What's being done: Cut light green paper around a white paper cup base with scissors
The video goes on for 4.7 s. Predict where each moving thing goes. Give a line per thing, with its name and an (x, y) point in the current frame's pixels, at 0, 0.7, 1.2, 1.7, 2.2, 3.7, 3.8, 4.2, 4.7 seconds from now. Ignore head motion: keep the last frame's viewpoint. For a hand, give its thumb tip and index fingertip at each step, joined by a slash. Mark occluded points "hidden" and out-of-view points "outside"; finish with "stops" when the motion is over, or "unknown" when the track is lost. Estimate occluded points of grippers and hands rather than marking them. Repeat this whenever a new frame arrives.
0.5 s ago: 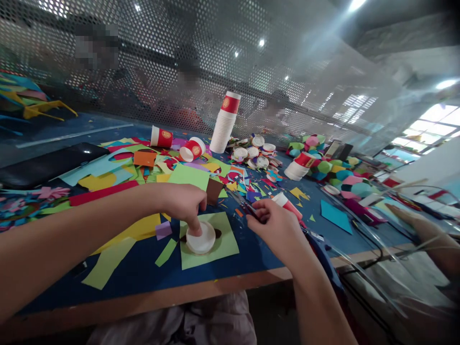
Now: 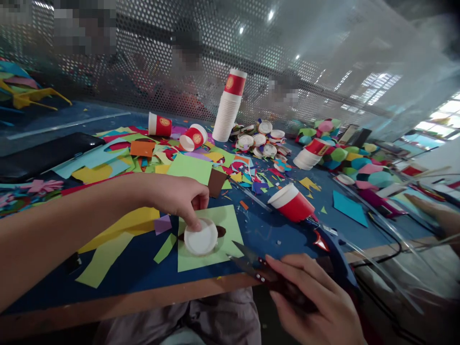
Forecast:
light green paper with white cup base attached: (203, 238) (206, 236) (206, 236) (204, 235) (204, 240) (204, 240) (204, 240) (208, 236) (215, 209)
scissors with dark red handles: (264, 270) (250, 269) (252, 264) (267, 246) (271, 240) hidden (303, 253) (309, 237) (302, 233)
left hand: (201, 232)/(199, 212) (202, 230)/(204, 209) (202, 231)/(204, 210) (200, 228)/(205, 208) (231, 225)/(233, 220) (252, 215)/(230, 227) (240, 223)/(221, 222) (199, 251)/(227, 208) (213, 219)/(232, 181)
right hand: (279, 284)/(266, 262) (268, 284)/(251, 259) (270, 278)/(254, 255) (279, 253)/(266, 234) (279, 245)/(267, 225) unknown

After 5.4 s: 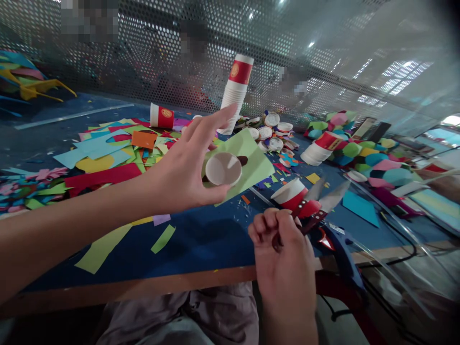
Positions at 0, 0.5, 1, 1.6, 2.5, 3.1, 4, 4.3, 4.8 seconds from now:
light green paper with white cup base attached: (229, 169) (240, 185) (237, 196) (229, 187) (210, 124) (239, 165) (246, 170) (245, 173) (247, 174)
scissors with dark red handles: (308, 213) (314, 201) (324, 208) (346, 225) (249, 206) (263, 211) (276, 217) (277, 219) (276, 221)
left hand: (233, 183)/(237, 111) (244, 199)/(252, 134) (246, 201)/(236, 158) (227, 191)/(228, 164) (217, 132)/(213, 113) (253, 177)/(247, 152) (263, 183)/(255, 160) (257, 189)/(254, 155) (254, 197)/(256, 164)
right hand: (276, 208)/(279, 227) (261, 199)/(278, 212) (264, 201)/(282, 216) (276, 208)/(290, 224) (250, 206)/(234, 209) (272, 204)/(239, 223) (270, 211)/(248, 234) (269, 212)/(250, 235) (268, 215)/(251, 237)

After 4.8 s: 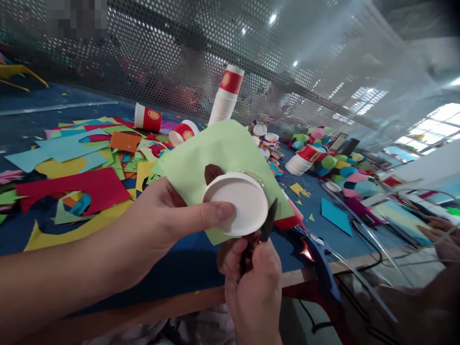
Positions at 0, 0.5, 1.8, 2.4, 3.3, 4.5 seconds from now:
light green paper with white cup base attached: (232, 195) (233, 196) (236, 206) (229, 207) (203, 59) (206, 80)
scissors with dark red handles: (261, 238) (263, 239) (264, 244) (260, 237) (220, 96) (224, 113)
left hand: (240, 216)/(243, 179) (241, 222)/(249, 180) (236, 225)/(247, 192) (239, 213)/(241, 198) (202, 63)/(207, 54) (202, 93)/(207, 86)
right hand: (253, 232)/(236, 254) (248, 234)/(239, 260) (266, 234)/(244, 271) (253, 228)/(239, 262) (223, 77)/(211, 114) (226, 95)/(210, 133)

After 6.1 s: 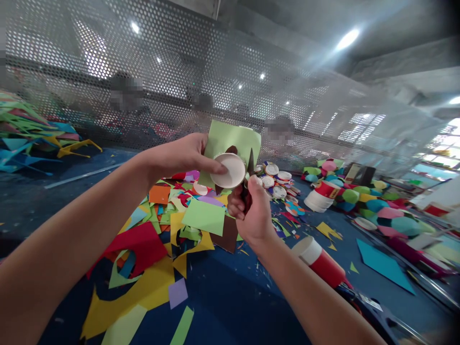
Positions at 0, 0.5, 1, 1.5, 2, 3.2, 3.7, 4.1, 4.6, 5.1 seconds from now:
light green paper with white cup base attached: (230, 166) (225, 171) (223, 171) (222, 168) (220, 167) (218, 163) stops
scissors with dark red handles: (248, 177) (244, 179) (242, 179) (240, 180) stops
left hand: (227, 174)/(232, 166) (223, 181)/(225, 174) (221, 179)/(222, 171) (220, 176)/(224, 167) (218, 175)/(227, 166) (223, 166)/(226, 161) (224, 164)/(224, 160) (225, 165)/(221, 161) (226, 166)/(219, 163) (228, 166)/(223, 160)
right hand: (248, 171)/(243, 196) (245, 172)/(236, 197) (241, 172)/(235, 197) (236, 174)/(235, 195) (235, 173)/(234, 194) (238, 169)/(235, 195) (238, 168)/(234, 195) (238, 166)/(234, 194) (238, 164)/(233, 195) (238, 169)/(234, 194)

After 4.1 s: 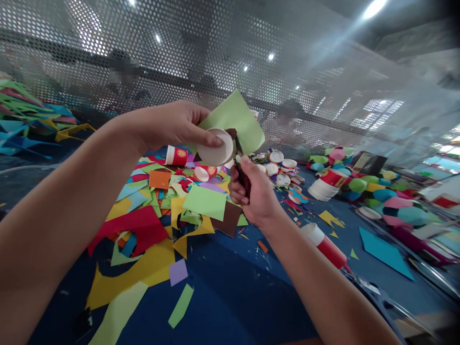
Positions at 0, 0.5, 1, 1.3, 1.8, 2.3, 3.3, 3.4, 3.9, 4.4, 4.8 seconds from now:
left hand: (227, 146)/(224, 143) (229, 146)/(220, 145) (230, 146)/(225, 142) (224, 144)/(220, 144) (227, 144)/(215, 150) stops
right hand: (242, 145)/(236, 178) (241, 143)/(235, 178) (241, 147)/(236, 178) (241, 149)/(235, 178) (238, 149)/(235, 179) (237, 150)/(237, 179) (233, 150)/(236, 179) (233, 148)/(236, 179) (233, 146)/(234, 180) (234, 147)/(234, 180) (231, 153)/(232, 180)

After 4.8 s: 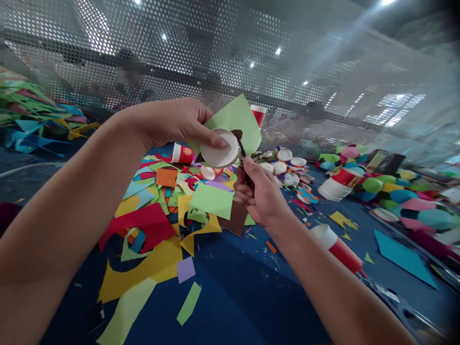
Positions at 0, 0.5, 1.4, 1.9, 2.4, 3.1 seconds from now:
light green paper with white cup base attached: (223, 144) (230, 141) (230, 149) (230, 153) stops
left hand: (230, 147)/(222, 148) (225, 157)/(233, 145) (224, 156)/(222, 149) (227, 155)/(221, 151) (228, 156)/(218, 151) (228, 155)/(217, 150)
right hand: (241, 149)/(241, 178) (246, 148)/(246, 177) (248, 149)/(245, 176) (251, 146)/(245, 176) (251, 145)/(244, 177) (255, 144)/(246, 179)

